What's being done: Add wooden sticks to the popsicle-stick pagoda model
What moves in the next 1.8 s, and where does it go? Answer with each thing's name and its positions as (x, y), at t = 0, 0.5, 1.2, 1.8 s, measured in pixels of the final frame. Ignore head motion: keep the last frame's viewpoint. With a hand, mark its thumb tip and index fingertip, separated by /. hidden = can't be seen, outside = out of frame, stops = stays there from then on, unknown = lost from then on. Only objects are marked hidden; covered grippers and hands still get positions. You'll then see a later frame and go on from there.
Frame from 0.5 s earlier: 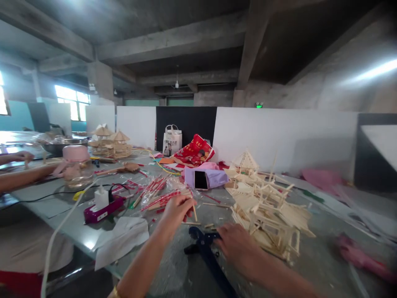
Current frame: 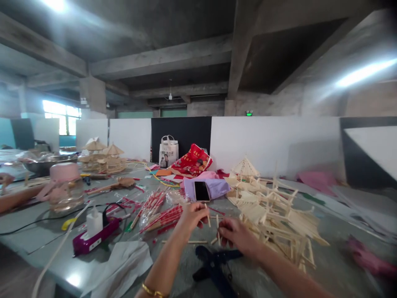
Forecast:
thin wooden stick: (208, 217) (216, 229) (216, 225) (215, 225)
left hand: (211, 209)/(209, 214) (224, 227)/(220, 230) (223, 224)/(219, 227) (223, 223)/(219, 227)

